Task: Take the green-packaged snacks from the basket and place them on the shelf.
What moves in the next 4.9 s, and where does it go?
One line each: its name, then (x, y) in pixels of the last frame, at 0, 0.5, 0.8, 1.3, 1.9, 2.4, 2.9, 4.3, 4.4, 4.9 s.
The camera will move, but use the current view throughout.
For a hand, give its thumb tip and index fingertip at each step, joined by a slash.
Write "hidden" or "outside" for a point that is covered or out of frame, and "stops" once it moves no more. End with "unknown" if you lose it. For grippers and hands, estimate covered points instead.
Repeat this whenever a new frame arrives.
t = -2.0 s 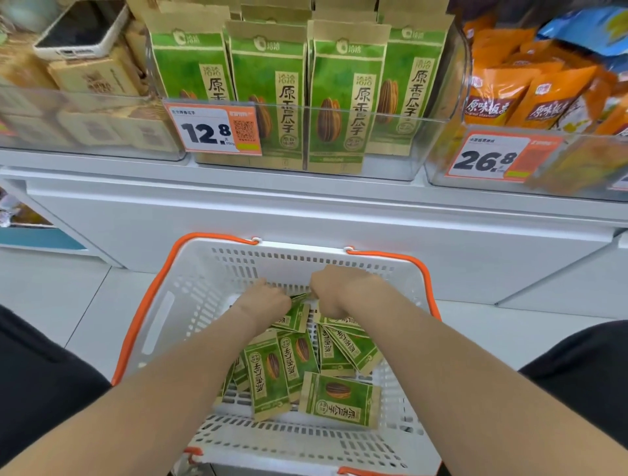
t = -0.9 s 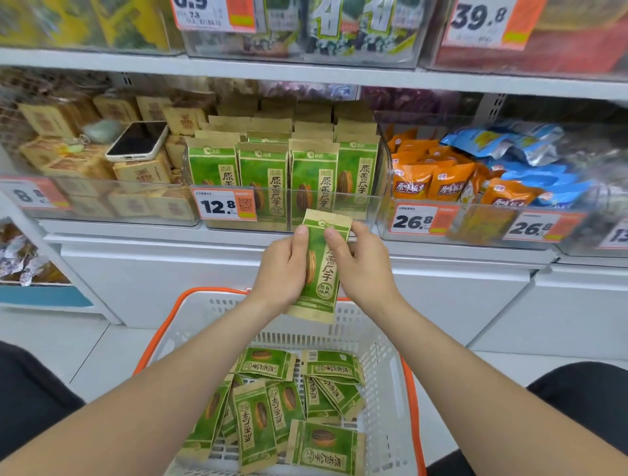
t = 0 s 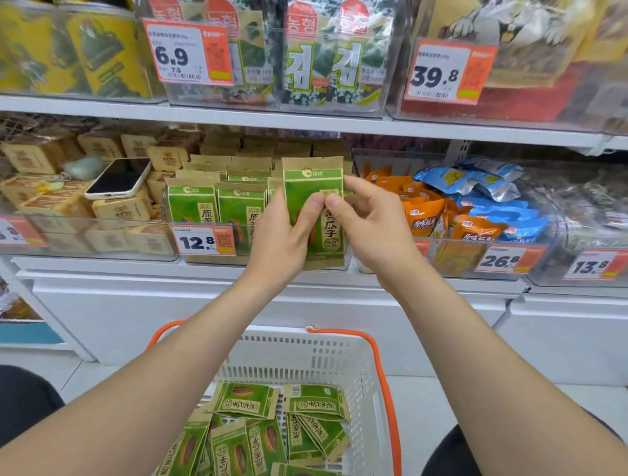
green sunflower seed packet: (315, 211) (336, 190) (330, 210) (330, 211) (334, 212) (334, 212) (334, 212) hidden hidden hidden
green sunflower seed packet: (316, 400) (316, 400) (316, 400) (316, 400) (316, 400) (320, 391) (309, 392) (331, 213) stops
left hand: (316, 193)/(315, 194) (296, 239)/(301, 227) (296, 236)/(302, 225) (284, 261)/(296, 238) (285, 389)/(286, 394) (293, 410)/(304, 397) (314, 366)/(313, 368) (295, 267)/(306, 226) stops
right hand: (332, 198)/(325, 179) (347, 188)/(353, 173) (347, 213)/(338, 179) (354, 213)/(351, 191) (318, 339)/(312, 332) (320, 352)/(313, 349) (337, 362)/(323, 348) (347, 223)/(327, 194) (345, 226)/(330, 202) (346, 224)/(342, 215)

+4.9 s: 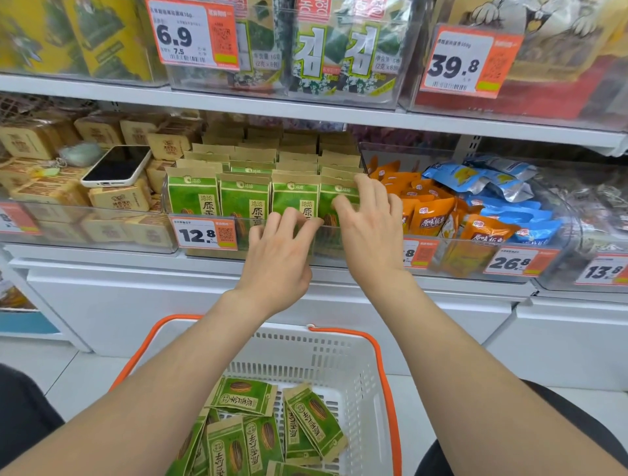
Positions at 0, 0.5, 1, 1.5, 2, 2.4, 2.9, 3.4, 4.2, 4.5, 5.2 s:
green sunflower seed packet: (297, 471) (297, 471) (297, 471) (297, 471) outside (312, 442) (307, 379) (289, 316) (324, 228) (360, 173) (337, 217)
left hand: (299, 264)/(314, 221) (298, 271)/(312, 221) (281, 292)/(292, 274) (248, 465)/(257, 462) outside (282, 419)/(298, 395) (269, 374)/(279, 371) (298, 308)/(303, 305) (324, 231)/(322, 217) (304, 253)/(312, 213) (295, 262)/(308, 222)
right hand: (353, 220)/(349, 211) (339, 247)/(333, 216) (324, 267)/(321, 256) (326, 432)/(319, 437) (319, 424)/(316, 428) (321, 406)/(321, 403) (307, 347)/(313, 331) (307, 298)/(326, 291) (340, 229)/(336, 204) (377, 179)/(382, 162) (356, 217)/(344, 180)

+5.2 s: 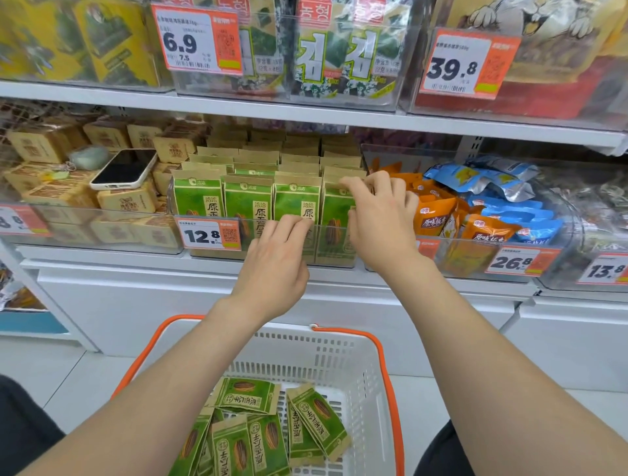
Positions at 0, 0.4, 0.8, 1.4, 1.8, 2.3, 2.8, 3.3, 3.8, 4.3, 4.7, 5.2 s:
green sunflower seed packet: (319, 420) (319, 420) (319, 420) (313, 410) (314, 401) (281, 401) (284, 360) (299, 222) (297, 160) (297, 194) (299, 201) (296, 217)
left hand: (297, 261)/(310, 223) (297, 265)/(309, 221) (267, 337)/(275, 333) (301, 454)/(319, 442) (333, 432)/(322, 426) (264, 408)/(269, 386) (278, 315)/(276, 302) (270, 208)/(283, 254) (266, 158)/(271, 169) (252, 206)/(263, 175) (272, 181)/(280, 173) (280, 169)/(284, 174)
right hand: (358, 217)/(346, 181) (348, 222)/(347, 191) (304, 330)/(305, 325) (326, 375)/(316, 377) (330, 377)/(320, 372) (332, 374)/(318, 372) (276, 358)/(290, 341) (298, 223)/(317, 220) (297, 166)/(322, 119) (297, 192)/(303, 161) (303, 186)/(307, 165) (306, 205)/(303, 197)

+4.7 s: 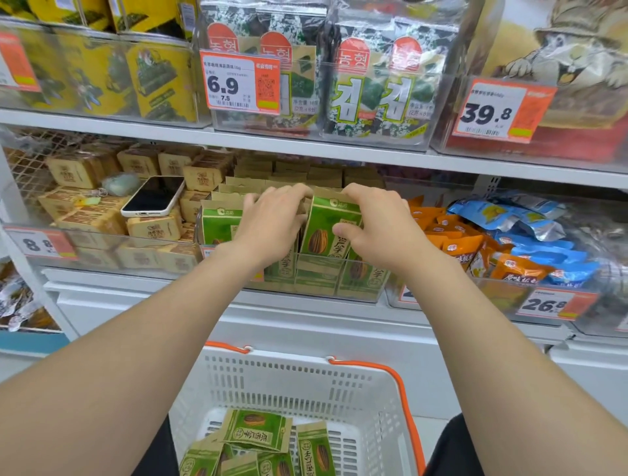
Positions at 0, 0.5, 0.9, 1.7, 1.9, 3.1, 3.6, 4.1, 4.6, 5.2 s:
green sunflower seed packet: (328, 236) (321, 248) (318, 256) (314, 261) (315, 267) stops
green sunflower seed packet: (239, 466) (239, 466) (239, 466) (239, 466) (239, 466) outside outside (299, 428) (301, 381) (313, 336)
left hand: (301, 214)/(309, 207) (308, 202)/(312, 207) (303, 196)/(304, 207) (299, 248)/(298, 197) (288, 261)/(286, 251) outside (268, 472)/(257, 446) (304, 425)/(308, 395) (304, 353)/(303, 354) (322, 308)/(297, 298)
right hand: (333, 221)/(337, 200) (333, 239)/(330, 230) (323, 240)/(329, 223) (327, 243)/(328, 208) (323, 264)/(318, 270) outside (326, 464)/(322, 473) (308, 425)/(306, 399) (306, 367)/(310, 364) (305, 333)/(310, 305)

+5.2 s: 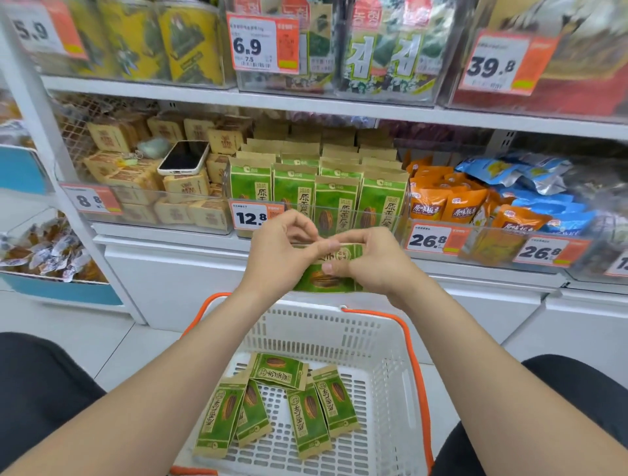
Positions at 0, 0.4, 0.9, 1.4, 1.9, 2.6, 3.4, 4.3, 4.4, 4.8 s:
green sunflower seed packet: (329, 267) (306, 163) (304, 140) (296, 152) (291, 172) (289, 191) (292, 199) stops
green sunflower seed packet: (221, 417) (221, 417) (221, 417) (221, 417) (221, 417) (221, 417) (221, 417) (223, 395) (222, 398) (229, 374)
left hand: (336, 244)/(315, 237) (296, 144)/(313, 163) (280, 113)/(280, 157) (271, 173)/(282, 172) (272, 171)/(282, 162) (282, 151)/(287, 152) (291, 214)/(298, 215) (218, 434)/(245, 421) (210, 452)/(224, 441) (225, 408)/(234, 403)
right hand: (322, 267)/(326, 245) (322, 170)/(324, 172) (307, 147)/(324, 115) (296, 166)/(319, 143) (300, 185)/(307, 159) (289, 192)/(290, 168) (333, 196)/(327, 182) (316, 383)/(314, 397) (313, 383)/(309, 394) (315, 384)/(309, 394)

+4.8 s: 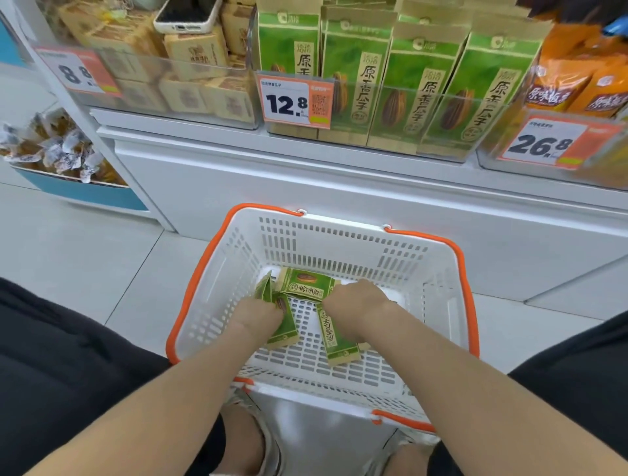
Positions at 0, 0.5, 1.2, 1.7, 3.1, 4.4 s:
green sunflower seed packet: (263, 292) (328, 264) (356, 123) outside (296, 67) (278, 66)
left hand: (259, 321)/(267, 317) (310, 243)/(322, 250) (317, 62)/(321, 114) (250, 32)/(280, 5) outside (290, 314)/(260, 290)
right hand: (355, 310)/(349, 320) (324, 289)/(320, 258) (353, 127)/(380, 79) outside (303, 39)/outside (360, 309)/(363, 313)

